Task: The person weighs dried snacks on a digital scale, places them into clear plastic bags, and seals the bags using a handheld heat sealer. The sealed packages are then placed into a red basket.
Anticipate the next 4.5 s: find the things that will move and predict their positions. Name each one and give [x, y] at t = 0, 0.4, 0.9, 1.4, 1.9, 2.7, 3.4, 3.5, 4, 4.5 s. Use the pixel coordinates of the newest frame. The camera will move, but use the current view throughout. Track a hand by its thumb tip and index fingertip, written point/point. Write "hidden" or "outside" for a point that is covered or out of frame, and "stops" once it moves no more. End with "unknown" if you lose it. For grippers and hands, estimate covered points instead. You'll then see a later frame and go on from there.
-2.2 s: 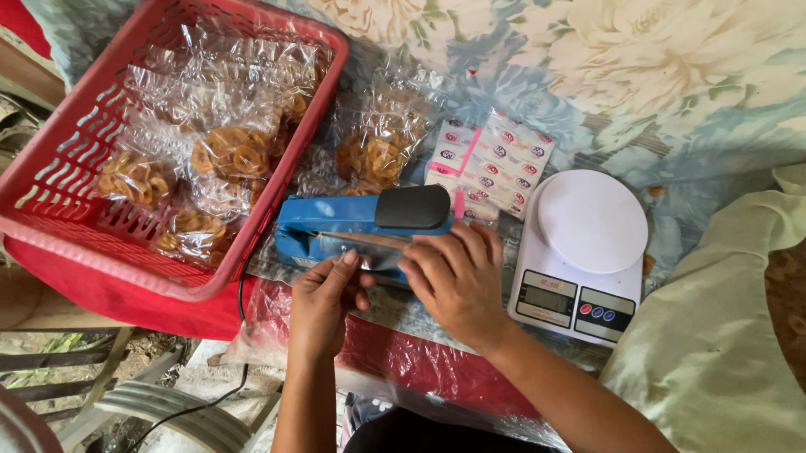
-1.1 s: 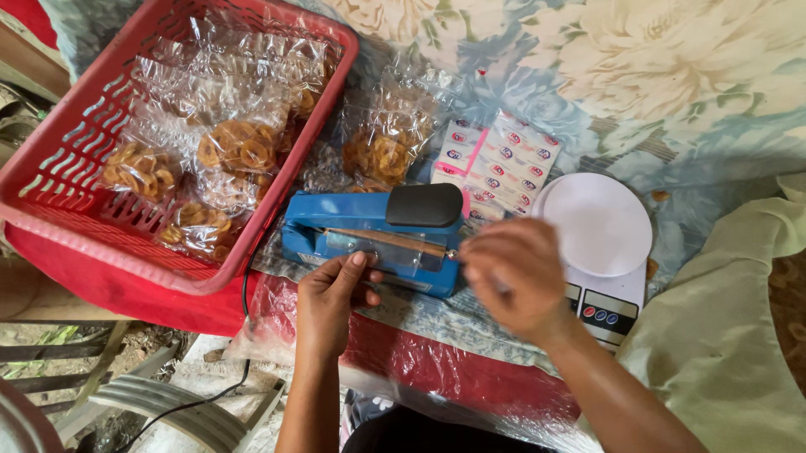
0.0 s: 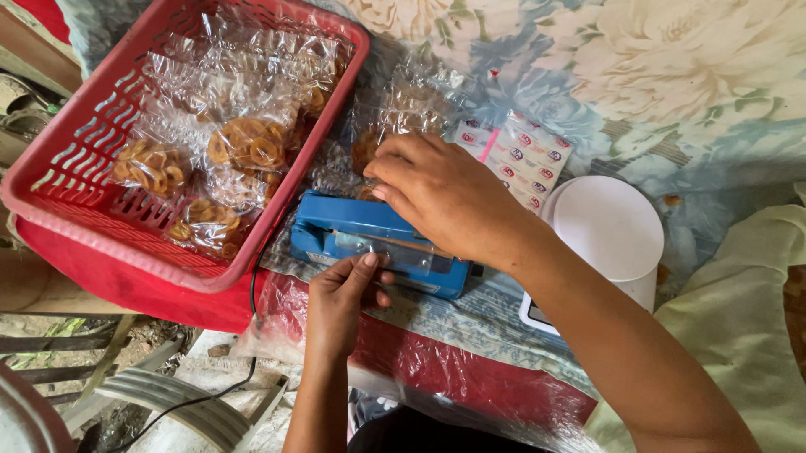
right hand: [379, 195]/[374, 175] [384, 201]/[377, 180] [398, 204]/[382, 185] [404, 204]/[383, 183] [404, 206]/[383, 186] [406, 207]/[383, 187] [399, 205]/[384, 188] [399, 204]/[388, 189] [366, 175]/[367, 162] [410, 186]/[401, 186]

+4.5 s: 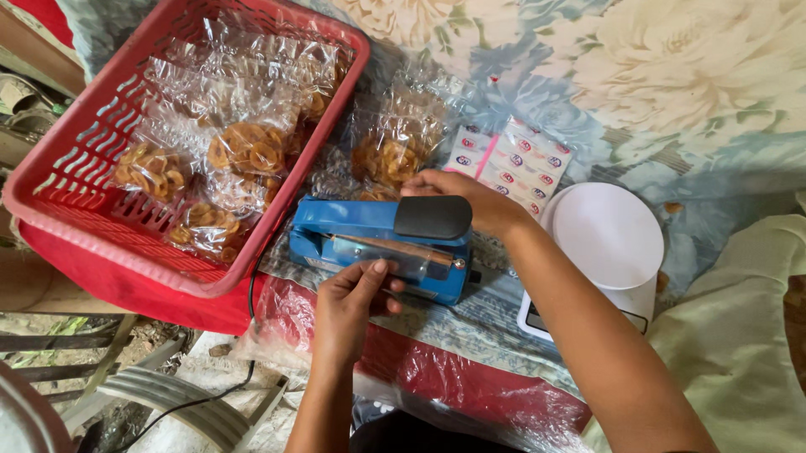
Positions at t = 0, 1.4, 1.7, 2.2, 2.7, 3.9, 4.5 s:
clear bag filled with dried snacks: [384, 232] [387, 249] [388, 249] [386, 245] [389, 254] stops
right hand: [414, 192]/[405, 191] [361, 202]/[349, 176] [375, 209]/[363, 191] [390, 218]/[372, 201] [458, 172]/[444, 163] [404, 262]/[405, 248] [424, 292]/[416, 265]

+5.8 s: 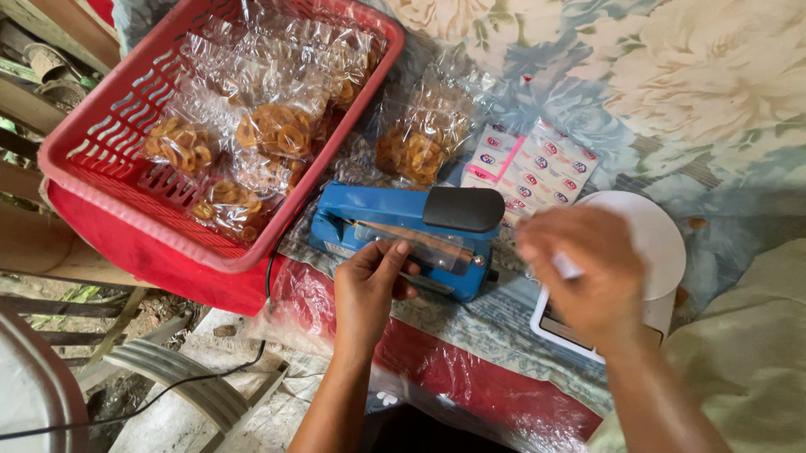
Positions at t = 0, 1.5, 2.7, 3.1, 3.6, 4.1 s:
clear bag filled with dried snacks: [413, 239] [410, 226] stops
right hand: [517, 242]/[520, 238] [435, 210]/[418, 189] [448, 217]/[417, 188] stops

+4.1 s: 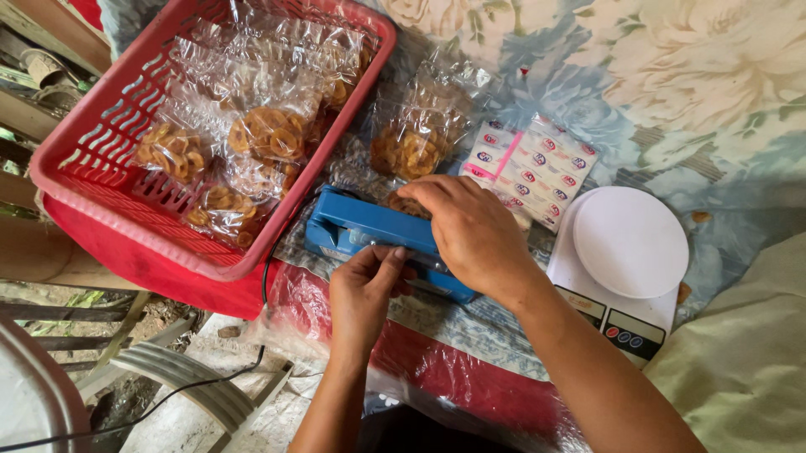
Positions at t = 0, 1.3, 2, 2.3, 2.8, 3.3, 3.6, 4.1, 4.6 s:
clear bag filled with dried snacks: [403, 224] [413, 243] [517, 230] [602, 242] [619, 244] [611, 245] [606, 246] [280, 102] [228, 140]
left hand: [399, 252]/[406, 261] [398, 239]/[406, 249] [486, 261]/[492, 261] [579, 280]/[552, 225] [605, 245]/[612, 228] [597, 244]/[603, 233] [599, 248]/[604, 234] [282, 150]/[247, 103] [235, 161]/[213, 137]
right hand: [438, 216]/[409, 189] [421, 280]/[430, 224] [550, 211]/[534, 207] [680, 214]/[662, 210] [625, 270]/[623, 224] [628, 265]/[619, 233] [621, 264]/[613, 235] [682, 231]/[631, 190] [595, 200]/[577, 185]

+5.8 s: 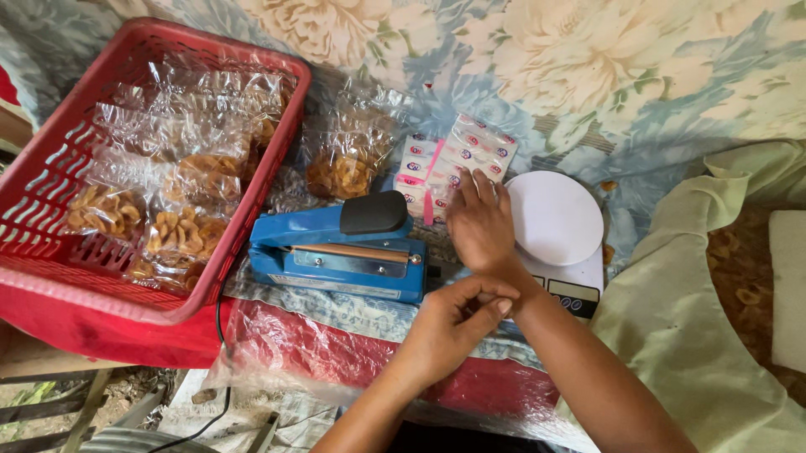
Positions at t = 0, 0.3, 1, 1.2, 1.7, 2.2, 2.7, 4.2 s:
clear plastic bag, nearly empty: hidden hidden [608, 243] [590, 229] [592, 233] [597, 237] [603, 228] [658, 223]
left hand: [503, 308]/[509, 296] [485, 288]/[489, 267] [554, 205]/[560, 191] [580, 216]/[583, 212] [599, 221]/[581, 223] [594, 223]/[592, 221] [600, 222]/[589, 187] [661, 217]/[656, 206]
right hand: [452, 211]/[460, 193] [457, 203]/[462, 191] [626, 246]/[627, 224] [671, 249]/[687, 202] [671, 246]/[706, 225] [605, 238]/[621, 225] [623, 242]/[627, 234] [661, 227]/[668, 208]

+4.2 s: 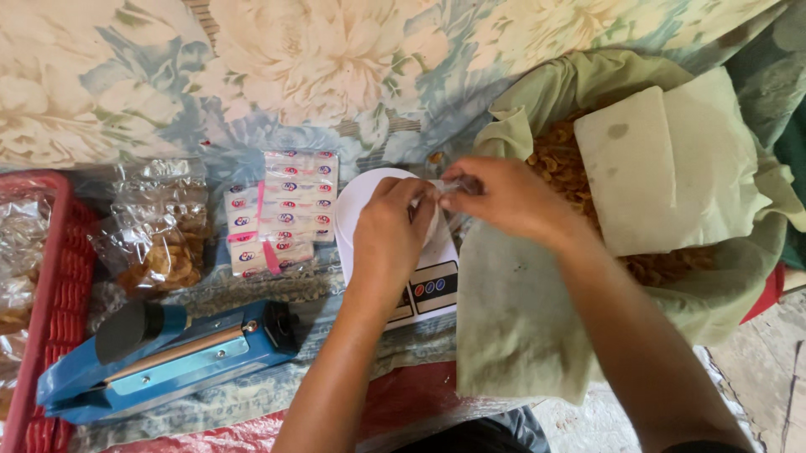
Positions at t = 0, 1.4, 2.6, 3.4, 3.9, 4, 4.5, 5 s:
clear plastic bag, nearly empty: [442, 201] [461, 172] [488, 175] [492, 162] [498, 152] [501, 157] [514, 147] [531, 154]
handful of dried snack chips: hidden hidden [555, 100] [507, 170] [507, 176] [526, 176] [504, 168] [516, 166]
left hand: [434, 198]/[429, 189] [444, 164]/[441, 156] [466, 157]/[459, 152] [485, 129]/[477, 124] [477, 126]/[469, 121] [479, 125]/[472, 119] [491, 115]/[484, 117] [507, 129]/[500, 128]
right hand: [449, 202]/[451, 182] [549, 183]/[545, 137] [569, 105]/[555, 97] [509, 158]/[503, 133] [522, 143]/[532, 134] [527, 138]/[537, 127] [578, 147]/[580, 145] [586, 206]/[575, 177]

